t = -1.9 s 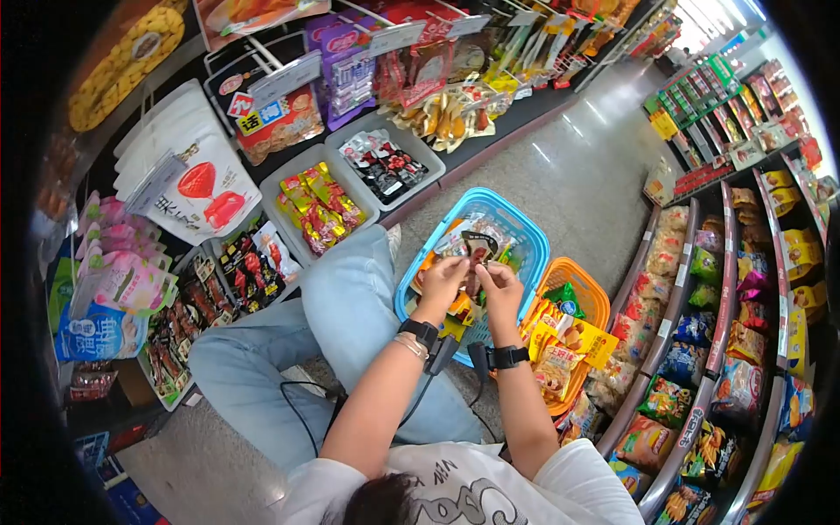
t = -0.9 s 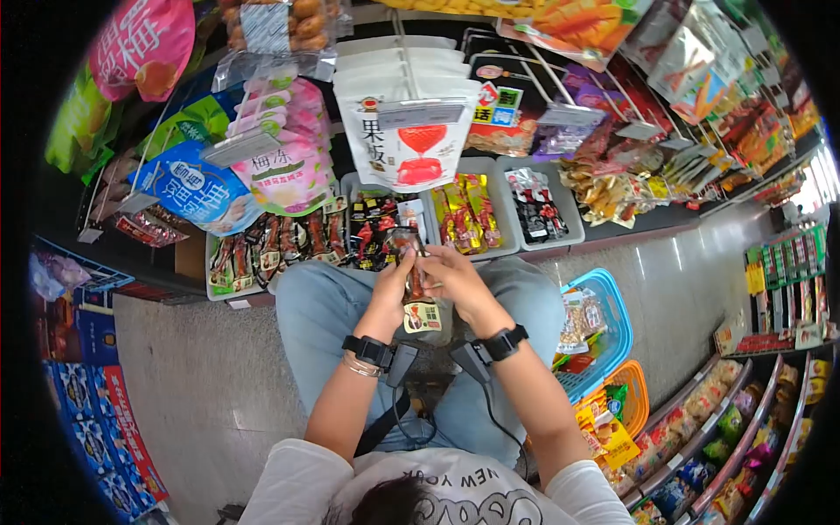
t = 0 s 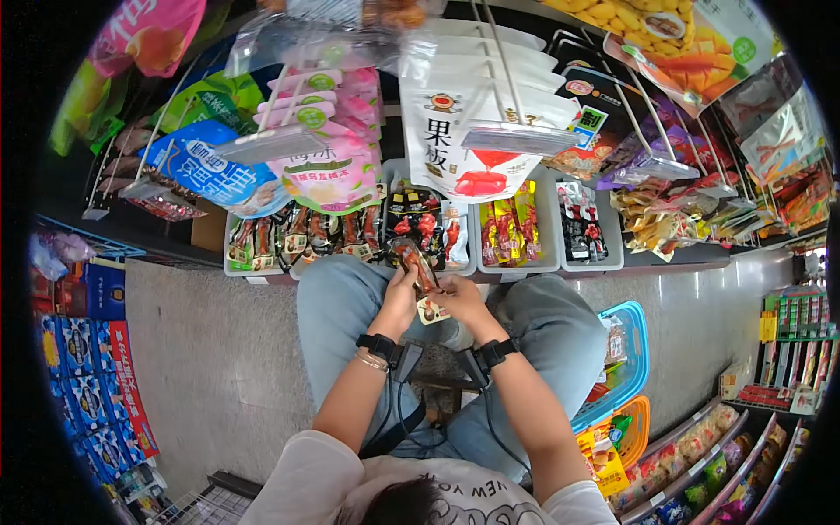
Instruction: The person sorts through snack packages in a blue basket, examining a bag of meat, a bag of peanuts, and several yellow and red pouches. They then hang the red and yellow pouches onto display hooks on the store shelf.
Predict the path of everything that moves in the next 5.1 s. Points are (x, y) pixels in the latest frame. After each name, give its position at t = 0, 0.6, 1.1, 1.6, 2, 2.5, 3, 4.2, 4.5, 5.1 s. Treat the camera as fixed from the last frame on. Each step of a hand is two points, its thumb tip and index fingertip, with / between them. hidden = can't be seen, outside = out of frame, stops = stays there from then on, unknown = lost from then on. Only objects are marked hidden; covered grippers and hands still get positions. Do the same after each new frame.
small vacuum-packed meat snack: (421, 278) (376, 231) (363, 221) stops
silver and red chicken jerky pouch: hidden hidden hidden hidden hidden (607, 389) (611, 379) (654, 403) (655, 398) (531, 328)
left hand: (415, 263)/(420, 257) (379, 243)/(366, 233) (399, 262)/(400, 257) (605, 358)/(609, 349) (647, 373)/(646, 369) (593, 367)/(592, 368) (595, 369)/(593, 369) (624, 406)/(636, 372) (619, 403)/(635, 364) (493, 371)/(496, 330)
right hand: (432, 296)/(438, 284) (421, 286)/(418, 276) (433, 282)/(430, 278) (634, 407)/(630, 394) (600, 404)/(596, 399) (591, 394)/(585, 395) (578, 376)/(590, 370) (686, 422)/(683, 413) (709, 422)/(703, 409) (526, 388)/(531, 360)

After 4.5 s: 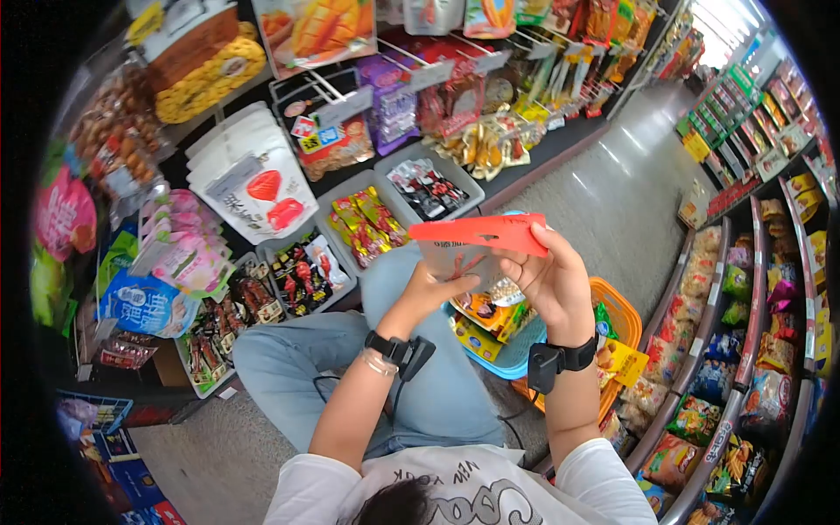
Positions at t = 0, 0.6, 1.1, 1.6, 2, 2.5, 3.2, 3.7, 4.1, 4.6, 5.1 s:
silver and red chicken jerky pouch: (475, 252) (299, 265) (324, 255) (279, 260) (306, 272) (336, 260) (416, 182) (445, 14) outside outside outside
left hand: (474, 285)/(466, 246) (310, 314)/(311, 290) (326, 306)/(314, 275) (298, 291)/(305, 268) (288, 293)/(303, 285) (313, 289)/(298, 266) (395, 186)/(405, 188) outside/(430, 3) outside outside outside
right hand: (541, 225)/(518, 221) (320, 306)/(323, 289) (331, 309)/(335, 289) (317, 334)/(297, 284) (340, 300)/(338, 279) (336, 299)/(340, 278) (438, 130)/(451, 114) outside outside outside outside

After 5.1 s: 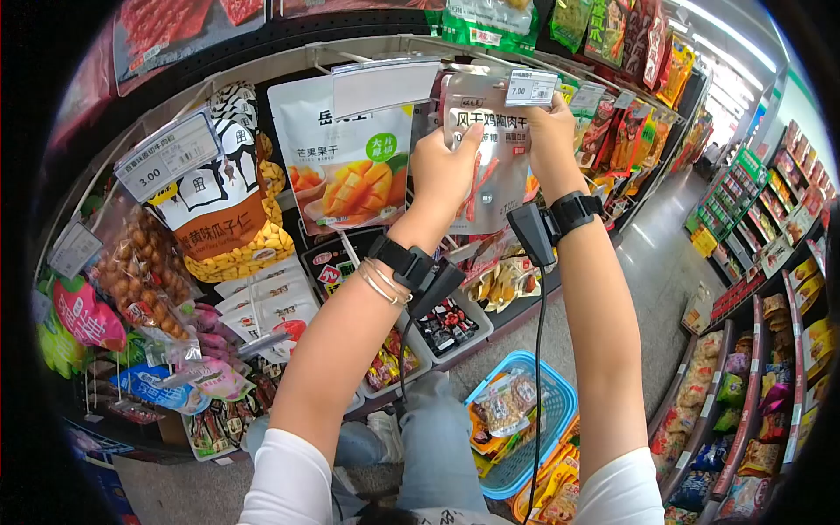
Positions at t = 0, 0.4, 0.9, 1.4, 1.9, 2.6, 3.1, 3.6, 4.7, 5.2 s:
silver and red chicken jerky pouch: (486, 155) (487, 158) (466, 210) stops
yellow and green snack pouch: hidden hidden hidden hidden (532, 426) (535, 416) (536, 424) (547, 436) (533, 396) (507, 414)
left hand: (480, 127)/(474, 145) (479, 126)/(474, 142) (457, 179)/(423, 152) (491, 321)/(482, 296) (507, 421)/(506, 417) (515, 426)/(514, 424) (509, 424)/(509, 424) (499, 429)/(509, 420) (520, 421)/(522, 412) (486, 426)/(484, 422)
right hand: (519, 97)/(527, 88) (518, 96)/(525, 90) (509, 143)/(541, 141) (544, 319)/(548, 319) (537, 431)/(537, 431) (514, 430)/(527, 427) (533, 433)/(535, 436) (578, 429)/(570, 427) (546, 421)/(564, 410) (512, 442)/(517, 436)

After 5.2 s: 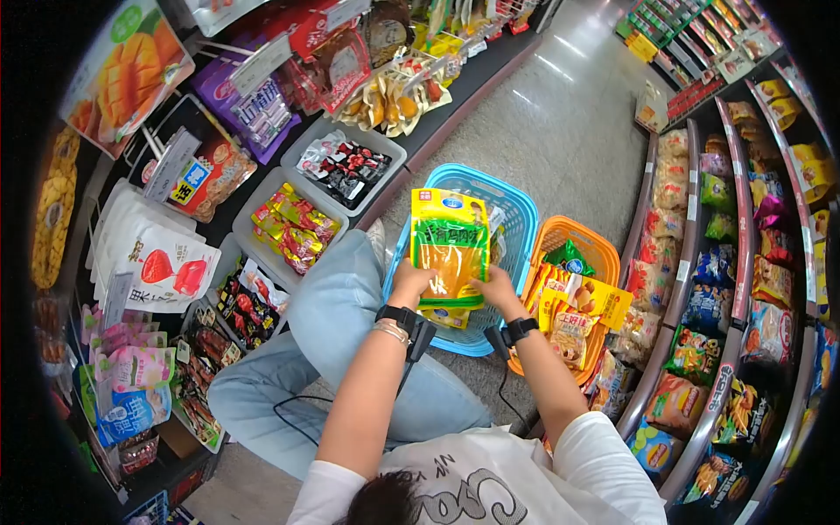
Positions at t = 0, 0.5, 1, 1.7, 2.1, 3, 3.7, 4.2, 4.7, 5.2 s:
yellow and green snack pouch: (450, 248) (441, 268) (449, 292) (451, 310) stops
clear bag of peanuts: hidden (477, 217) (477, 217) (459, 224) (455, 220) (461, 214) (462, 222) (461, 218) (480, 203) (480, 203)
orange snack pouch: (425, 267) (425, 267) (425, 267) (440, 271) (438, 271) (440, 260) (442, 257) (438, 247) (450, 244) (451, 230)
left hand: (432, 271)/(428, 267) (432, 282)/(419, 282) (434, 275)/(420, 280) (439, 277)/(423, 280) (439, 277)/(431, 281) (440, 274)/(436, 279) (445, 275)/(441, 278) (451, 279)/(445, 283) (447, 281)/(440, 282) (446, 260)/(439, 260)
right hand: (471, 280)/(476, 272) (451, 291)/(459, 287) (465, 289)/(463, 287) (471, 247)/(482, 243) (463, 248)/(482, 245) (483, 231)/(484, 232) (473, 241)/(480, 244) (449, 243)/(459, 226) (472, 257)/(479, 257) (442, 259)/(442, 258)

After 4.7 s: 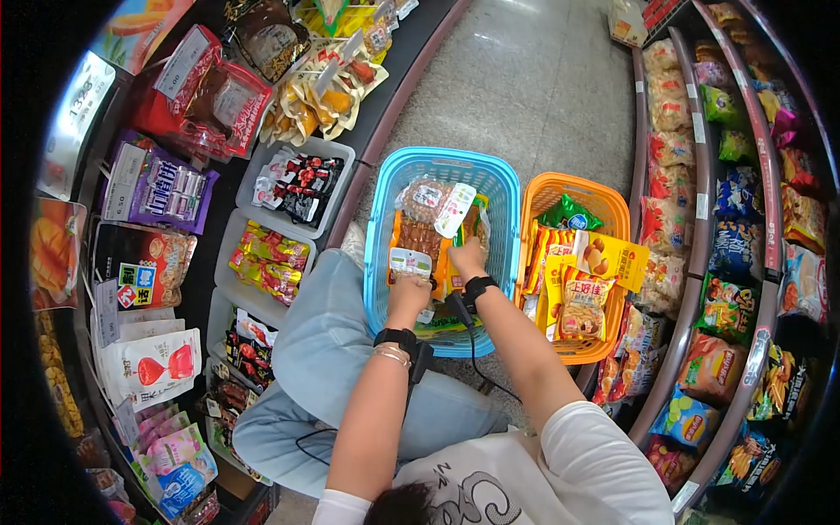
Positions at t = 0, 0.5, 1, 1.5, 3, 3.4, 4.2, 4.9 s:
orange snack pouch: (417, 247) (410, 234) (404, 236) (401, 237) (433, 91) stops
blue plastic basket: (444, 249) (444, 249) (444, 249) (444, 249) (446, 254) (445, 241) (431, 190) (454, 135)
orange plastic basket: (574, 268) (574, 268) (574, 268) (574, 268) (563, 271) (567, 272) (591, 202) (610, 179)
left hand: (428, 285)/(422, 286) (422, 262)/(415, 263) (413, 267)/(408, 276) (416, 272)/(413, 271) (475, 337)/(463, 360) (484, 334)/(481, 333) (435, 278)/(405, 283) (450, 206)/(442, 196)
right hand: (453, 247)/(462, 244) (420, 258)/(421, 256) (446, 258)/(447, 251) (452, 266)/(458, 263) (586, 350)/(604, 354) (563, 350)/(577, 346) (578, 264)/(575, 258) (519, 229)/(505, 234)

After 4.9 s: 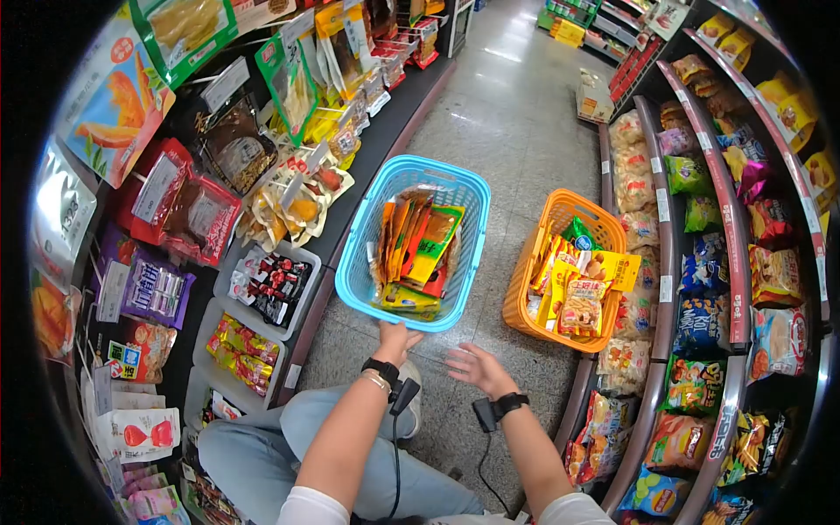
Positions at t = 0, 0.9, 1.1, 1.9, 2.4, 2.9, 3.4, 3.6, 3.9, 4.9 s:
blue plastic basket: (415, 243) (416, 201) stops
wooden folding stool with black straps: hidden hidden hidden (424, 494) outside (646, 509) (693, 118) (634, 31) (578, 29) (565, 115)
left hand: (405, 321)/(399, 310) (256, 372)/(263, 354) (269, 372)/(276, 355) (259, 349)/(280, 342) (199, 341)/(244, 334) (280, 26)/(317, 71) outside outside outside/(387, 18) (464, 32)/(459, 51)
right hand: (471, 342)/(459, 344) (420, 426)/(415, 422) (470, 482)/(470, 480) outside outside outside (718, 117)/(701, 116) (670, 35)/(660, 36) (603, 29)/(600, 31) (595, 109)/(594, 113)

